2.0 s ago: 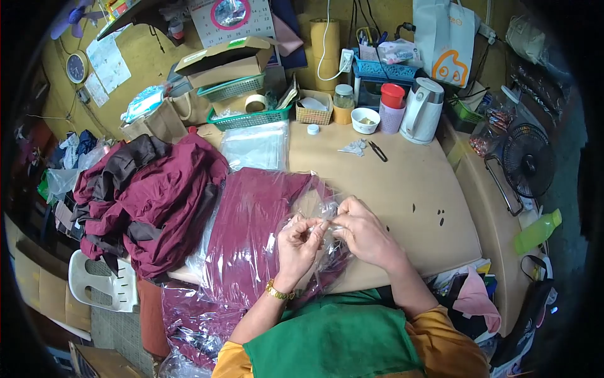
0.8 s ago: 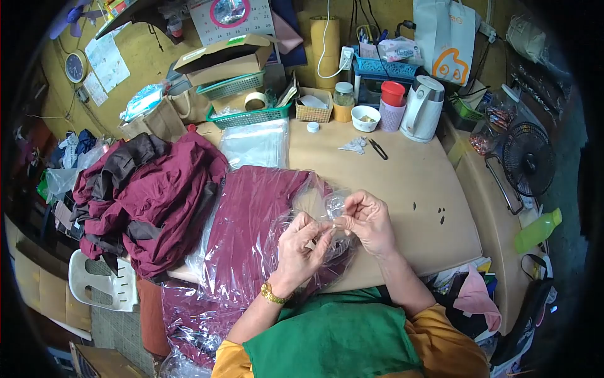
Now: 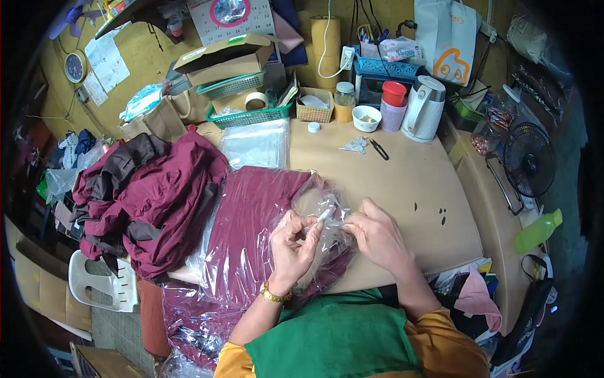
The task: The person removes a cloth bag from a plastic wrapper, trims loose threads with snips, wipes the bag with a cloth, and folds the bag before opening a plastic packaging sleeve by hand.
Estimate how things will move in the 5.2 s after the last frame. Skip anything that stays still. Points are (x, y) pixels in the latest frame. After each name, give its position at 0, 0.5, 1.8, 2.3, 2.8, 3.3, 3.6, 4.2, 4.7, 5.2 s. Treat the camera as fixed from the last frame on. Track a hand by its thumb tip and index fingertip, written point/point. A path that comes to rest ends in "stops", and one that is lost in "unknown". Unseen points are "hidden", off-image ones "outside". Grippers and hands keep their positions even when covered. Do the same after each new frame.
maroon cloth bag in clear plastic sleeve: (264, 233) (264, 234) (268, 231) (267, 229) (283, 227) (286, 220) (290, 218) (288, 220) (287, 221) (281, 226)
left hand: (319, 225)/(317, 221) (327, 234)/(326, 227) (333, 238)/(325, 223) (329, 232)/(334, 223) (300, 229)/(299, 217) (298, 229)/(280, 207) (295, 228)/(277, 207) (294, 227)/(276, 206) (293, 226)/(275, 206) (368, 237)/(355, 209)
right hand: (347, 227)/(349, 220) (332, 219)/(335, 215) (337, 221)/(336, 230) (336, 221)/(334, 226) (388, 178)/(390, 180) (344, 215)/(347, 202) (373, 202)/(367, 188) (346, 184)/(359, 179) (423, 147)/(434, 137) (376, 184)/(376, 170)

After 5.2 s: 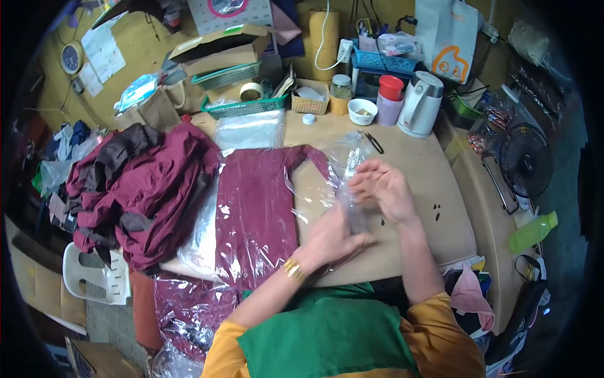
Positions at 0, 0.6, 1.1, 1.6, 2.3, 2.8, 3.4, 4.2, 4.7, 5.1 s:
maroon cloth bag in clear plastic sleeve: (272, 216) (335, 209) (325, 210) (322, 212) (318, 212) (313, 223) (307, 233) (175, 333) (181, 319) (181, 319)
left hand: (360, 230)/(348, 202) (186, 217)/(196, 204) (205, 228)/(199, 221) (220, 205)/(216, 211) (213, 246)/(194, 226) (200, 226)/(193, 217) (218, 239)/(198, 216) (170, 370)/(161, 377) (131, 340)/(121, 338) (161, 204)/(149, 190)
right hand: (370, 176)/(371, 163) (395, 187)/(398, 164) (317, 170)/(327, 149) (357, 146)/(373, 136) (316, 175)/(322, 155) (321, 183)/(323, 158) (366, 210)/(368, 188) (223, 324)/(200, 312) (284, 175)/(276, 166) (343, 135)/(343, 132)

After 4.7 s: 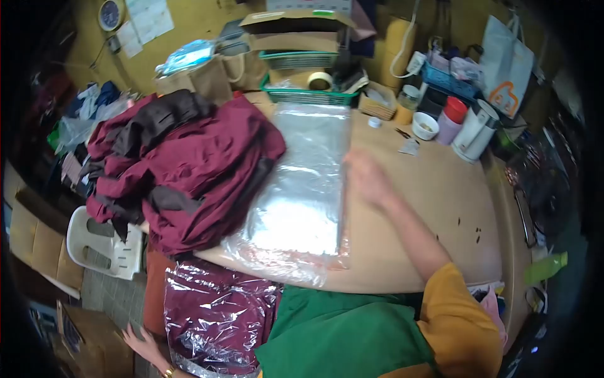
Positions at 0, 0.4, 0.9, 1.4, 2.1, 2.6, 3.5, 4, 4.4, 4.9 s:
maroon cloth bag with dark lining: (208, 156) (204, 153) (204, 142) (350, 221) (365, 241) (372, 240) (384, 236) (384, 237) stops
black thread snips: (406, 135) (406, 135) (405, 142) (457, 176) (393, 182) (377, 209) (357, 226) (361, 225) (357, 237) (376, 224)
bunch of white paper scraps: (409, 147) (406, 148) (380, 131) stops
left hand: (142, 329)/(131, 325) (217, 185)/(203, 167) (180, 116)/(185, 134) (327, 265)/(320, 234) (306, 230)/(280, 210) (283, 230)/(271, 243) (346, 240)/(343, 222) (316, 234)/(326, 236) (331, 232)/(337, 246) (333, 235)/(340, 249)
right hand: (358, 176)/(350, 165) (407, 146)/(407, 143) (408, 146)/(409, 141) (452, 161)/(450, 155) (387, 189)/(381, 192) (380, 210)/(379, 204) (344, 235)/(351, 226) (360, 237)/(364, 216) (366, 245)/(367, 237) (363, 236)/(366, 225)

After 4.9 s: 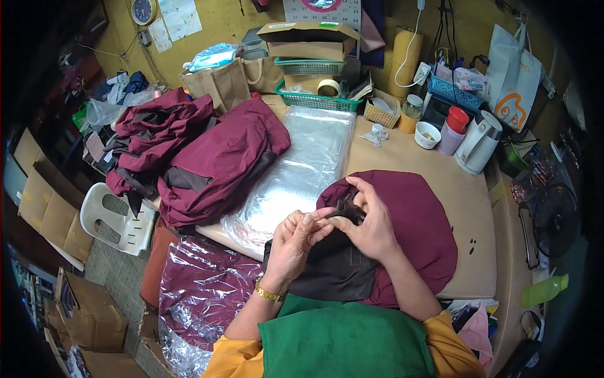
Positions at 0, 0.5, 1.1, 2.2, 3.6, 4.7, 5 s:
maroon cloth bag with dark lining: (377, 238) (380, 222) (392, 205) (388, 203) (403, 201) stops
black thread snips: (349, 210) hidden hidden (321, 234) (353, 207) (325, 230) (320, 228)
left hand: (304, 210)/(310, 224) (305, 231)/(295, 227) (309, 229)/(302, 239) (290, 235)/(285, 240) (306, 258)/(306, 251) (299, 222)/(314, 224) (301, 223)/(312, 230)
right hand: (334, 218)/(339, 208) (383, 177)/(378, 164) (374, 199)/(371, 190) (326, 241)/(325, 229) (342, 199)/(347, 203) (327, 235)/(330, 223) (325, 235)/(331, 227)

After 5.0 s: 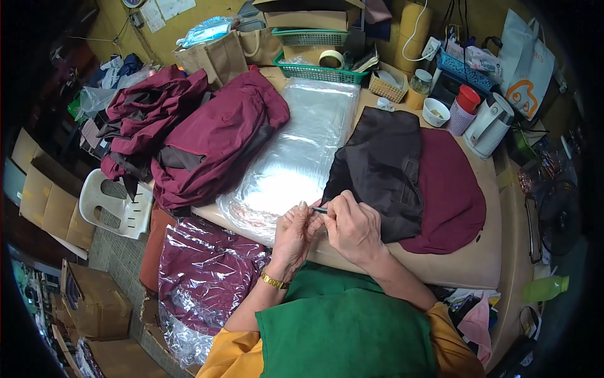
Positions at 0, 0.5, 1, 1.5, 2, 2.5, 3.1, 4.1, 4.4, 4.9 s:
maroon cloth bag with dark lining: (412, 183) (410, 184) (411, 184) (412, 186) (411, 185) (413, 186) (386, 193) (387, 221) stops
black thread snips: (321, 210) (342, 188) (347, 190) (354, 192) (329, 208) (351, 219) hidden (440, 156) (450, 147) (442, 156)
left hand: (300, 203)/(312, 211) (298, 212)/(297, 206) (310, 205)/(314, 201) (310, 202)/(318, 203) (310, 201)/(317, 204) (300, 211)/(306, 215) (272, 174)/(272, 180) (343, 286)/(341, 283) (344, 287)/(340, 285) (297, 227)/(282, 224)
right hand: (327, 217)/(334, 210) (324, 201)/(338, 201) (330, 195)/(339, 203) (331, 195)/(335, 200) (340, 212)/(337, 202) (339, 220)/(342, 206) (354, 236)/(355, 232) (417, 155)/(417, 159) (436, 144)/(436, 151) (431, 165)/(430, 161)

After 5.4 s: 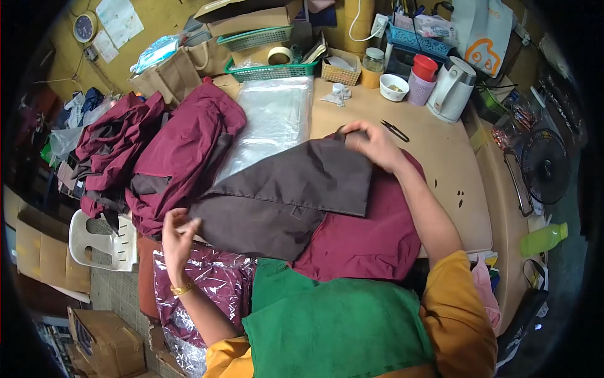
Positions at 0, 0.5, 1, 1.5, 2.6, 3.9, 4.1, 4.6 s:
maroon cloth bag with dark lining: (326, 210) (318, 198) (283, 89) (311, 196) (287, 193) (306, 179) (311, 148) (337, 155)
left hand: (200, 221)/(189, 213) (193, 202)/(195, 195) (244, 189)/(208, 166) (314, 227)/(312, 213) (309, 192)/(309, 175) (364, 226)/(367, 211) (360, 236)/(371, 227) (309, 193)/(293, 187)
right hand: (343, 159)/(340, 139) (320, 130)/(316, 126) outside (387, 185)/(381, 174) (327, 222)/(341, 157) (320, 205)/(319, 184) (321, 173)/(324, 152) (332, 171)/(337, 146)

